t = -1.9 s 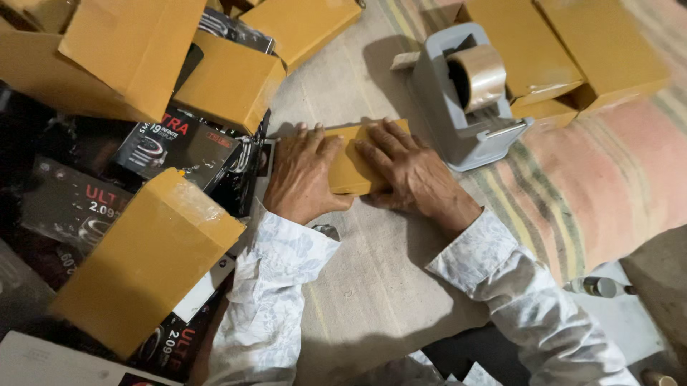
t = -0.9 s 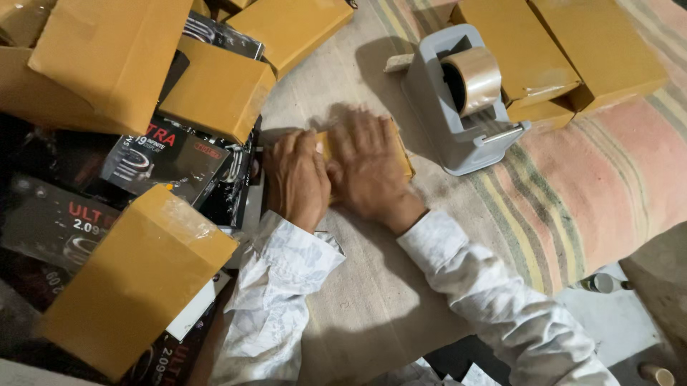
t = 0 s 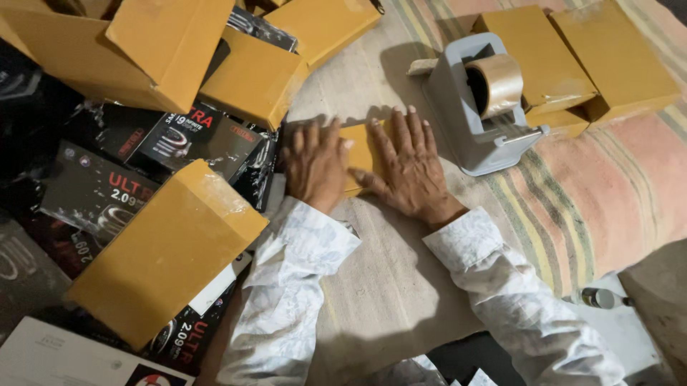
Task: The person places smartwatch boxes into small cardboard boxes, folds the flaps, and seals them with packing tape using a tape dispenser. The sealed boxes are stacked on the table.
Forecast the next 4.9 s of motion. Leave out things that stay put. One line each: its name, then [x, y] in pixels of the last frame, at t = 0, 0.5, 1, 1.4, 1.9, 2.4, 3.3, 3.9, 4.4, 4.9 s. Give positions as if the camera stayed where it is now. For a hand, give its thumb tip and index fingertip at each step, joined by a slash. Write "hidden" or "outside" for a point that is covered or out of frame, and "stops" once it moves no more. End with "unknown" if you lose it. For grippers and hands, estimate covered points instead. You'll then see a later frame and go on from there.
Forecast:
small brown cardboard box: [360, 158] [359, 162] [358, 172] [357, 167] [359, 170] [359, 188] [363, 156] [368, 164] [381, 185] [628, 45]
left hand: [346, 143]/[332, 121] [361, 149]/[342, 114] [349, 143]/[332, 144] [354, 152]/[331, 141] [344, 133]/[331, 142] [337, 128]/[322, 138] [355, 137]/[338, 127] [363, 152]/[335, 148] [361, 144]/[341, 155] [347, 136]/[351, 151]
right hand: [355, 175]/[376, 118] [360, 208]/[368, 124] [368, 211]/[367, 127] [372, 206]/[369, 130] [376, 207]/[371, 130] [371, 198]/[381, 156] [370, 208]/[387, 124] [388, 136]/[402, 121] [408, 154]/[417, 139] outside

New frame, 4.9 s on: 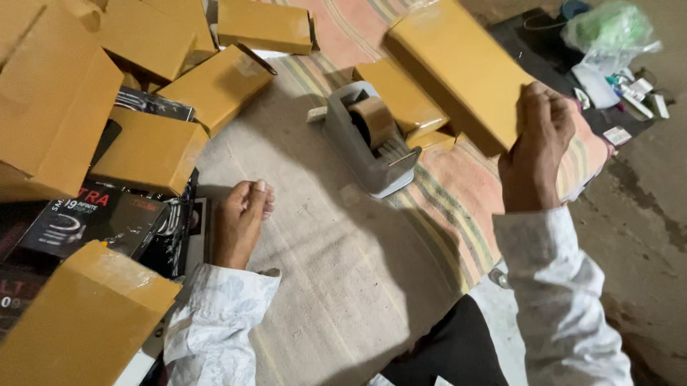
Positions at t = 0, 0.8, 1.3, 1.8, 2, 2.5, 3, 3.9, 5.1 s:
small brown cardboard box: [464, 73] [422, 90] stops
small brown cardboard box: [77, 327] [77, 327] [77, 327] [84, 341] [149, 227] [292, 161] [295, 164] [280, 176] [270, 145]
black and white smartwatch box: outside outside outside outside outside outside outside [379, 230] [396, 203]
left hand: [264, 184]/[273, 195] [289, 188]/[282, 194] [293, 196]/[292, 202] [294, 202]/[298, 207] [282, 196]/[295, 199] [266, 175]/[274, 163] [263, 194]/[252, 196] [316, 239]/[317, 239] [282, 177]/[276, 167]
right hand: [539, 80]/[526, 102] [458, 98]/[476, 101] [209, 309]/[207, 301] [105, 332]/outside [189, 264]/[132, 202] [305, 172]/[300, 144] outside [393, 248]/[400, 220] [421, 241]/[417, 206]

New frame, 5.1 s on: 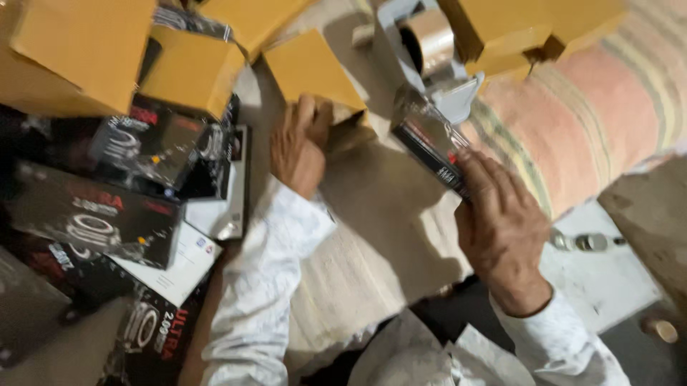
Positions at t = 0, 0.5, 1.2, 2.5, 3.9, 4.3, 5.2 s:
small brown cardboard box: [315, 84] [321, 101] [316, 186] [299, 194] [352, 177] stops
black and white smartwatch box: [442, 150] [442, 170] [442, 170] [404, 214] hidden hidden hidden
left hand: [323, 119]/[318, 108] [347, 147]/[328, 91] [362, 153]/[357, 148] [373, 145]/[371, 155] [287, 147]/[297, 132] [299, 136]/[295, 124] [318, 144]/[305, 147]
right hand: [468, 196]/[468, 155] [375, 171]/[415, 98] [404, 167]/[389, 165] [412, 179]/[412, 166] [387, 151]/[376, 127] [399, 152]/[380, 136] [398, 159]/[389, 147]

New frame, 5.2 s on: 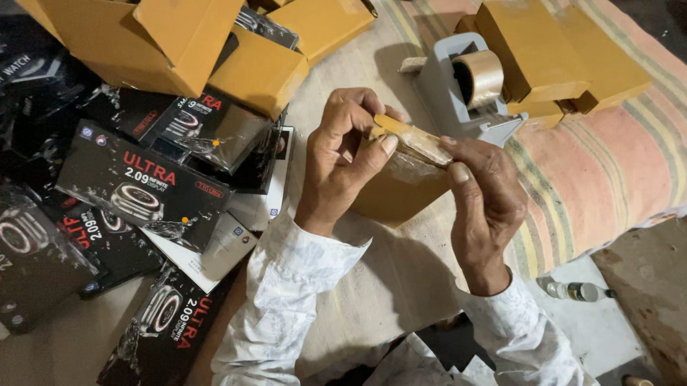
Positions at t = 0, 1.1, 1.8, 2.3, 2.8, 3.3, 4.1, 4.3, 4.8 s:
small brown cardboard box: [403, 177] [363, 149] [355, 170] [353, 167] [353, 166] [348, 170] [339, 176] [347, 176] [398, 149]
left hand: [393, 138]/[377, 140] [396, 176]/[417, 117] [450, 164]/[416, 134] [431, 156]/[413, 130] [440, 165]/[412, 134] [418, 197]/[389, 122] [389, 216]/[360, 136] [375, 190]/[370, 119] [424, 152]/[384, 72]
right hand: [456, 165]/[448, 153] [510, 161]/[510, 148] [481, 102]/[505, 91] [499, 144]/[512, 135] [485, 154]/[482, 160] [474, 207]/[463, 166] [387, 159]/[425, 87] [409, 189]/[442, 155] [433, 135]/[450, 75]

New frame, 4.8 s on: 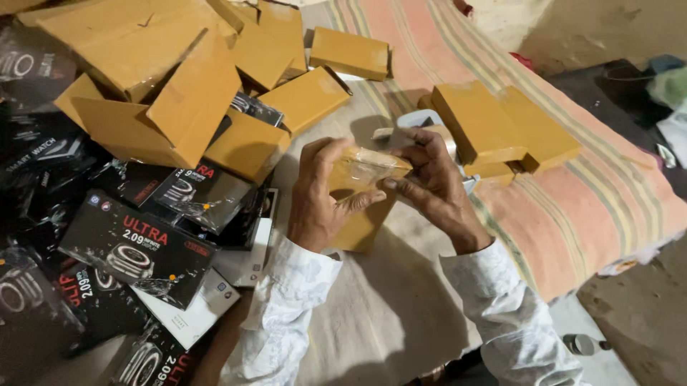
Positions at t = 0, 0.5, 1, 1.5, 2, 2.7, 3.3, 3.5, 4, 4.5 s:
small brown cardboard box: [363, 195] [345, 199] [346, 206] [355, 217] [326, 206] [335, 211] [345, 207] [346, 210] [345, 208] [352, 205]
left hand: [384, 197]/[344, 138] [345, 180]/[310, 160] [313, 186]/[296, 179] [330, 188]/[333, 192] [325, 179]/[314, 152] [313, 183]/[305, 184] [334, 186]/[314, 189] [329, 186]/[315, 187] [347, 206]/[328, 176] [361, 235]/[339, 179]
right hand: [392, 183]/[401, 137] [343, 185]/[356, 160] [377, 178]/[381, 162] [378, 181]/[374, 163] [366, 192]/[352, 192] [334, 194]/[344, 170] [350, 185]/[372, 180] [364, 181]/[372, 182] [367, 180]/[370, 177] [364, 240]/[366, 184]

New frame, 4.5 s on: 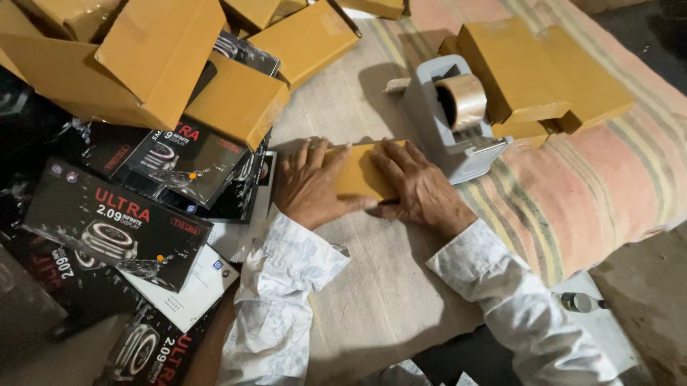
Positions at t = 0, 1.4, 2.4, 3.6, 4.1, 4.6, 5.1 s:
small brown cardboard box: [360, 174] [355, 167] [347, 175] [573, 51] stops
small brown cardboard box: [304, 41] [304, 41] [304, 41] [304, 41] [304, 41] outside [357, 160]
left hand: [370, 208]/[345, 144] [360, 155]/[338, 128] [324, 147]/[315, 146] [333, 142]/[325, 148] [328, 155]/[326, 163] [303, 118]/[318, 153] [430, 178]/[373, 96]
right hand: [374, 214]/[377, 150] [372, 154]/[384, 126] [358, 190]/[366, 135] [576, 95]/[592, 75] [316, 77]/[313, 85] [370, 17]/[390, 17] [360, 224]/[361, 198]

